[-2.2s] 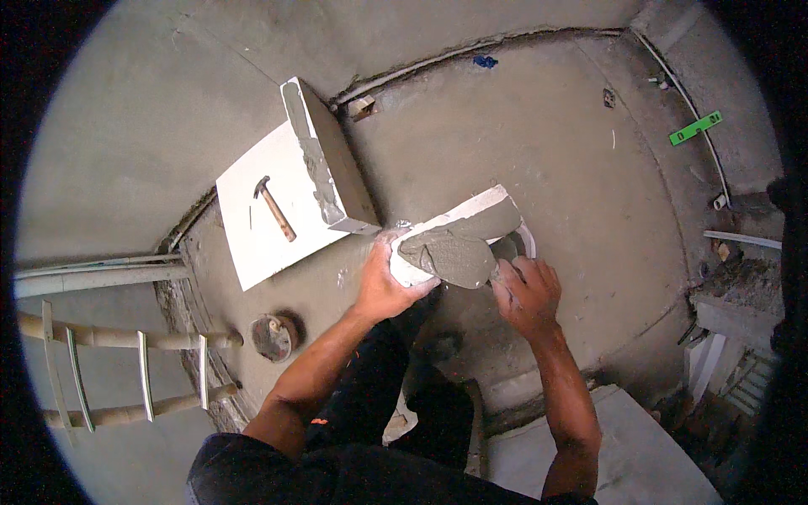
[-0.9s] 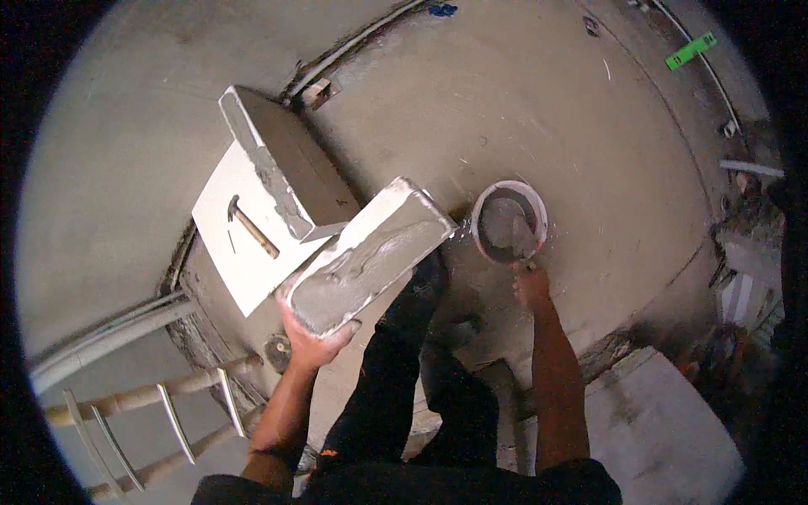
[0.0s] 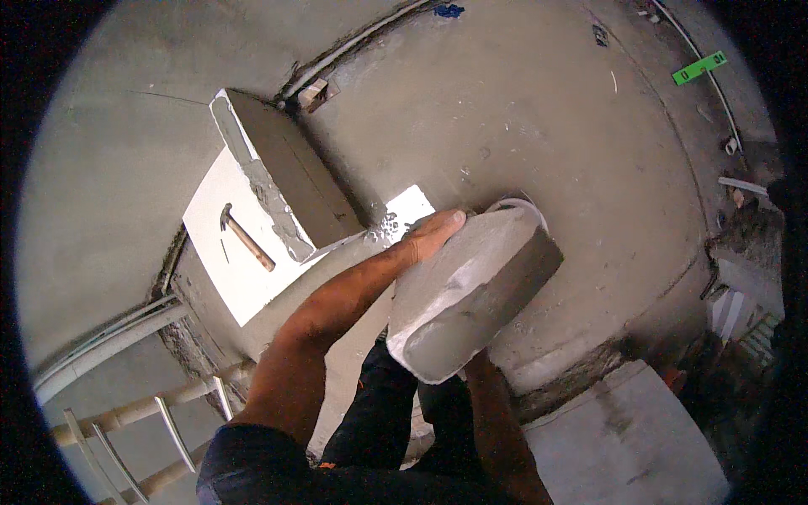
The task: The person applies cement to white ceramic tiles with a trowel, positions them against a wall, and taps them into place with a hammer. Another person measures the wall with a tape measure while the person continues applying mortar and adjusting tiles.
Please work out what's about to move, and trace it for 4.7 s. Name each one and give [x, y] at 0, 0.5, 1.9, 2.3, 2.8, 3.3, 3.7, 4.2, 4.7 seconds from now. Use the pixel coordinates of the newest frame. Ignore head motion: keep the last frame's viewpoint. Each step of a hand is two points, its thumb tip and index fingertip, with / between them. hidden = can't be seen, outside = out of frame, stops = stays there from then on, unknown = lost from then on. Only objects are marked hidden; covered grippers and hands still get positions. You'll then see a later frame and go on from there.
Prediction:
white aerated concrete block: [472, 288] [505, 225] [294, 202] [200, 183] [203, 180] [211, 143] [226, 148] [233, 147] [243, 139]
left hand: [459, 212]/[472, 226] [466, 179]/[471, 186] [302, 222]/[314, 209] [168, 126]/[180, 129] [165, 46]/[176, 58] [169, 37]/[177, 53] [165, 42]/[177, 55] [163, 52]/[169, 62] [241, 145]/[249, 144]
right hand: [431, 341]/[455, 306] [408, 285]/[445, 267] [277, 310]/[284, 229] [200, 233]/[214, 172] [196, 203]/[211, 151] [204, 167]/[225, 116] [217, 157]/[237, 110] [223, 161]/[249, 107] [213, 162]/[235, 110]

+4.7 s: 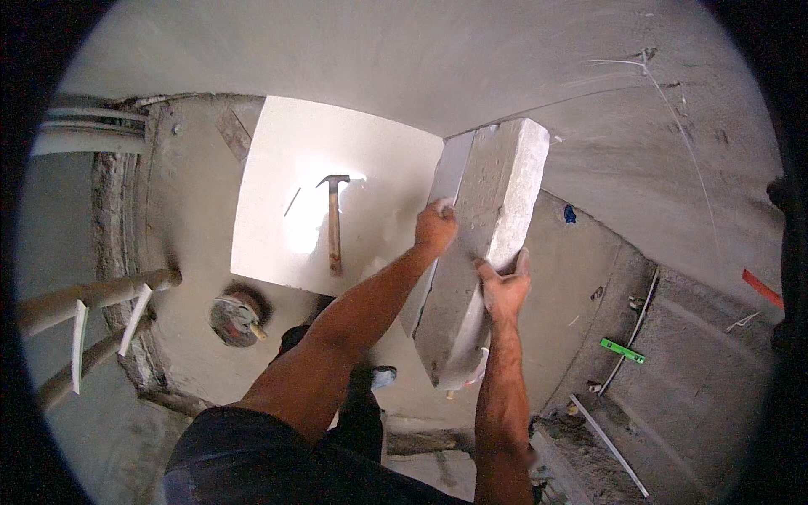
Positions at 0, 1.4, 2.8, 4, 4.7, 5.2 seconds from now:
white aerated concrete block: [486, 246] [481, 254] [459, 316] [462, 310] stops
claw hammer with wooden handle: [335, 223] [335, 223] [335, 223] [335, 223] [333, 211] [346, 209]
left hand: [457, 208]/[450, 198] [463, 192]/[452, 187] [429, 336]/[423, 304] [428, 334]/[422, 299] [341, 207]/[322, 198] [351, 194]/[348, 193]
right hand: [479, 263]/[520, 250] [476, 258]/[521, 245] [438, 336]/[443, 325] [436, 331]/[444, 320] [483, 350]/[482, 338] [480, 368]/[483, 363]

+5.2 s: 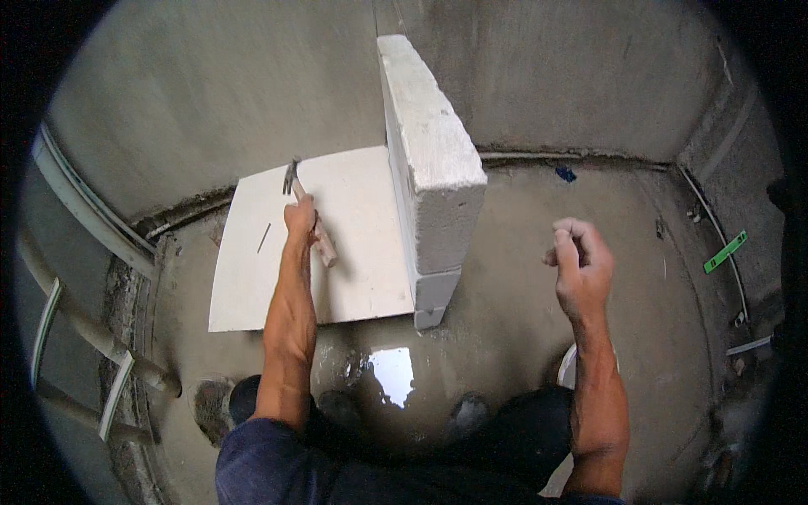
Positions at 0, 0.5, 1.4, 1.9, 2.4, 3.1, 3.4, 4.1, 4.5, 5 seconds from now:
claw hammer with wooden handle: [309, 215] [400, 87] [537, 289] [523, 266] [521, 266] [534, 321] [519, 260] [547, 347] [545, 347] [523, 271]
left hand: [309, 197]/[311, 207] [386, 74]/[441, 60] [453, 209]/[450, 133] [455, 208]/[450, 132] [457, 209]/[453, 133] [453, 207]/[448, 133] [451, 202]/[445, 128] [452, 201]/[445, 130] [450, 201]/[446, 130] [464, 199]/[452, 131]
right hand: [557, 240]/[553, 233] [472, 303]/[468, 257] [536, 309]/[556, 292] [529, 287]/[554, 260] [524, 286]/[548, 265] [528, 306]/[550, 279] [520, 279]/[543, 262] [514, 303]/[539, 277] [518, 320]/[536, 290] [526, 294]/[545, 278]

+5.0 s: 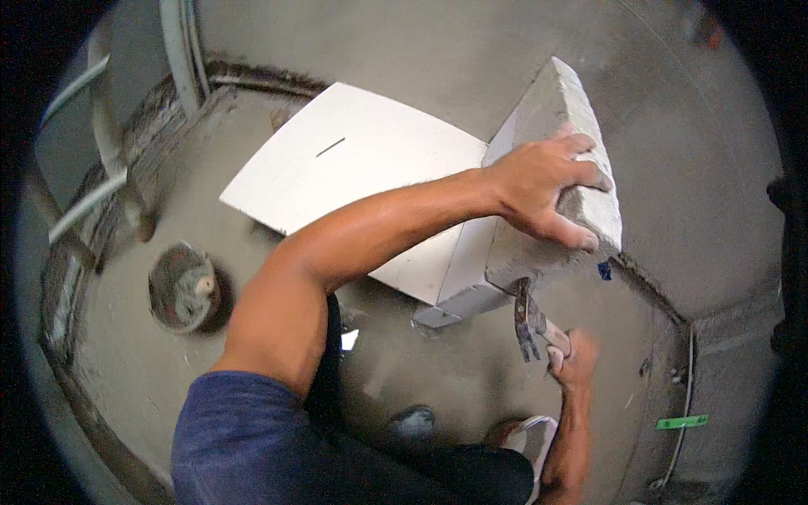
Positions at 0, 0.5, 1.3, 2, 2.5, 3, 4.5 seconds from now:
white aerated concrete block: [552, 183] [555, 178] [562, 161] [539, 157] [538, 157] [537, 156] [545, 167]
claw hammer with wooden handle: [548, 331] [537, 376] [564, 360] [610, 322] [606, 115] [579, 100] [584, 105]
left hand: [576, 247]/[600, 186] [579, 249]/[598, 184] [585, 202]/[578, 151] [575, 107]/[530, 103] [568, 121]/[524, 112] [565, 124]/[525, 113] [571, 131]/[526, 121]
right hand: [540, 352]/[560, 349] [531, 365]/[551, 353] [554, 373]/[546, 383] [604, 350]/[600, 347] [609, 121]/[609, 129] [583, 107]/[589, 113] [584, 104]/[591, 119]

